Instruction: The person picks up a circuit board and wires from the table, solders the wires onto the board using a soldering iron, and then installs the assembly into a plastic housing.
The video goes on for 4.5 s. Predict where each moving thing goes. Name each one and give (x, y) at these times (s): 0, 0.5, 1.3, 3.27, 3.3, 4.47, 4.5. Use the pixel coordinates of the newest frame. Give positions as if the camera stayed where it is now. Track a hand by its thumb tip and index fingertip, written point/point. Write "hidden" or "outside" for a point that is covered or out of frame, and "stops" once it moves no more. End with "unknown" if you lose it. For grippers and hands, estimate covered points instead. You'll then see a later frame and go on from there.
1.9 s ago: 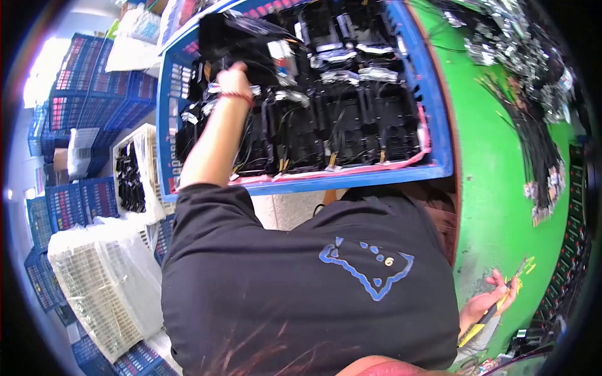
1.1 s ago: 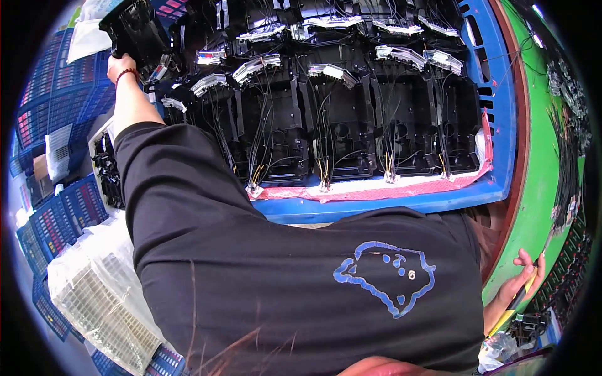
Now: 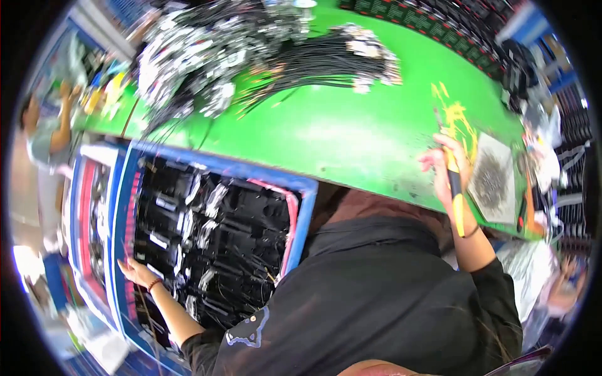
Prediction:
yellow and black soldering iron: (454, 179) (453, 170) (459, 154) (521, 207) (521, 201) (511, 156) (512, 157)
short yellow wire: hidden hidden hidden (429, 139) (429, 139) (394, 151) (393, 151)
left hand: (127, 258)/(118, 259) (361, 72)/(361, 66) (419, 141)/(427, 128) (422, 137)/(429, 135) (422, 136)/(429, 135) (386, 148)/(392, 144) (386, 148)/(391, 145)
right hand: (433, 151)/(432, 137) (435, 152)/(434, 144) (435, 143)/(444, 129) (518, 187)/(520, 184) (517, 182)/(520, 180) (508, 151)/(515, 146) (509, 151)/(516, 145)

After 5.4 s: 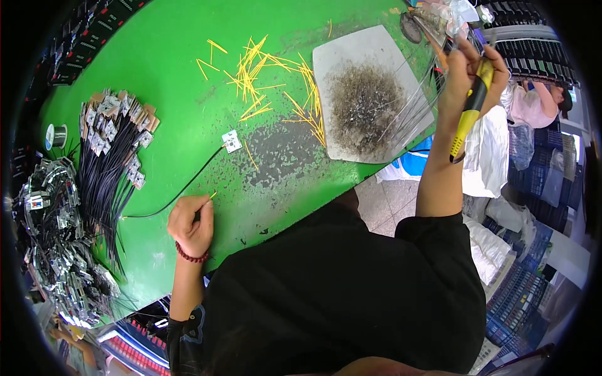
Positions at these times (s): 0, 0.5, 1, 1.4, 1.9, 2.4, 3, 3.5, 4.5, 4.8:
yellow and black soldering iron: (478, 94) (574, 113) (485, 85) (419, 82) (414, 149) (418, 157) (427, 175) (428, 170) (354, 176) (330, 171)
bundle of silver solder wire: (420, 96) (525, 43) (440, 73) (390, 97) (374, 99) stops
short yellow wire: (213, 196) (211, 194) (211, 192) (210, 191) (209, 190) (223, 149) (235, 153) (234, 162) (246, 164) (237, 160)
left hand: (205, 200)/(204, 198) (205, 199)/(205, 196) (204, 196)/(204, 195) (203, 196)/(202, 194) (202, 195)/(203, 192) (219, 155)/(219, 151) (229, 158)/(230, 153) (228, 171)/(229, 165) (237, 169)/(234, 168) (229, 164)/(226, 166)

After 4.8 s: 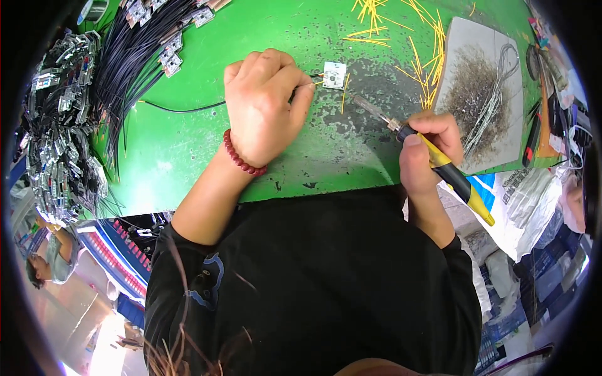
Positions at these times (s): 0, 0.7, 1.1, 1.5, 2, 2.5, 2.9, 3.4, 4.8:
yellow and black soldering iron: (431, 155) (412, 135) (418, 137) (444, 154) (452, 160) (448, 155) (427, 146) (418, 142) (341, 128)
short yellow wire: (317, 84) (328, 88) (330, 86) (327, 87) (323, 87) stops
short yellow wire: (344, 94) (344, 94) (344, 94) (344, 94) (345, 98) (320, 92) (320, 86) (321, 88) (276, 110)
left hand: (304, 84)/(301, 85) (306, 85)/(306, 85) (308, 84)/(303, 88) (327, 100)/(324, 97) (333, 109)/(332, 106) (313, 103)/(306, 97) (307, 86)/(307, 86) (307, 89)/(307, 90) (239, 115)/(229, 112)
right hand: (407, 138)/(416, 127) (386, 120)/(399, 110) (389, 126)/(405, 113) (428, 141)/(437, 130) (438, 142)/(444, 131) (431, 138)/(437, 126) (403, 128)/(413, 116) (393, 124)/(403, 115) (323, 116)/(310, 100)

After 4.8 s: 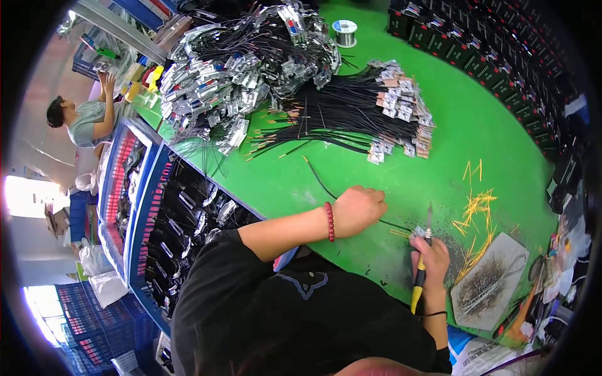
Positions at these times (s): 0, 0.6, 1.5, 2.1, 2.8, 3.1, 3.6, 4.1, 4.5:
yellow and black soldering iron: (421, 263) (443, 260) (527, 261) (481, 240) (447, 251) (443, 254) (457, 261) (447, 264) (447, 265)
silver module with thin black wires: hidden (296, 11) (511, 178) (475, 162) (352, 147) (343, 158) stops
left hand: (376, 217)/(374, 210) (294, 25)/(290, 8) (494, 179)/(490, 170) (476, 153)/(471, 148) (350, 153)/(352, 138) (424, 234)/(428, 228) (416, 234)/(417, 231) (421, 239)/(421, 235) (419, 239)/(420, 237)
right hand: (415, 251)/(419, 240) (438, 245)/(447, 233) (509, 228)/(530, 217) (470, 224)/(482, 219) (437, 238)/(443, 228) (428, 242)/(440, 233) (442, 244)/(460, 234) (430, 246)/(449, 238) (431, 248)/(450, 240)

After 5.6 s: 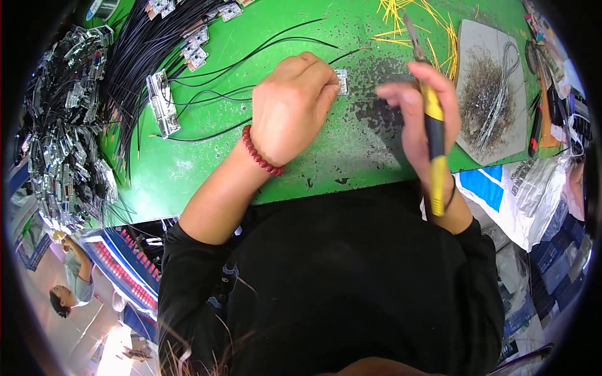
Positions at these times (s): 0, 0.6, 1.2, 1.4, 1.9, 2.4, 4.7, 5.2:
yellow and black soldering iron: (431, 108) (519, 195) (511, 192) (510, 188) (512, 189) (514, 188) (438, 121) (434, 120)
left hand: (333, 88)/(331, 84) (322, 84)/(326, 81) (315, 79)/(315, 77) (316, 80)/(316, 78) (319, 80)/(319, 78) (322, 82)/(320, 81) (338, 86)/(338, 81) (339, 87)/(338, 82)
right hand: (402, 90)/(409, 62) (516, 179)/(516, 173) (508, 175)/(510, 172) (508, 173)/(509, 171) (510, 177)/(510, 174) (513, 175)/(511, 171) (427, 114)/(431, 104) (420, 112)/(425, 103)

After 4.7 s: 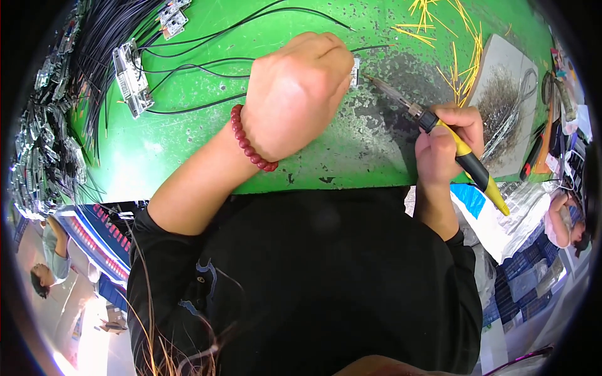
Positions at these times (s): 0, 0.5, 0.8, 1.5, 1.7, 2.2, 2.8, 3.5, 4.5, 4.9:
yellow and black soldering iron: (447, 136) (442, 134) (452, 140) (427, 70) (434, 83) (456, 116) (452, 115) (443, 103) (444, 142) (439, 138)
left hand: (341, 73)/(342, 68) (342, 74)/(343, 69) (341, 74)/(341, 69) (339, 72)/(339, 67) (336, 74)/(338, 64) (364, 74)/(362, 68) (358, 82)/(361, 79) (363, 85)/(360, 87) (339, 74)/(339, 73) (339, 74)/(339, 73)
right hand: (437, 126)/(443, 116) (429, 123)/(436, 113) (447, 134)/(451, 120) (397, 50)/(405, 20) (399, 60)/(409, 31) (402, 89)/(436, 67) (401, 87)/(420, 59) (389, 80)/(411, 45) (428, 130)/(433, 117) (420, 126)/(424, 115)

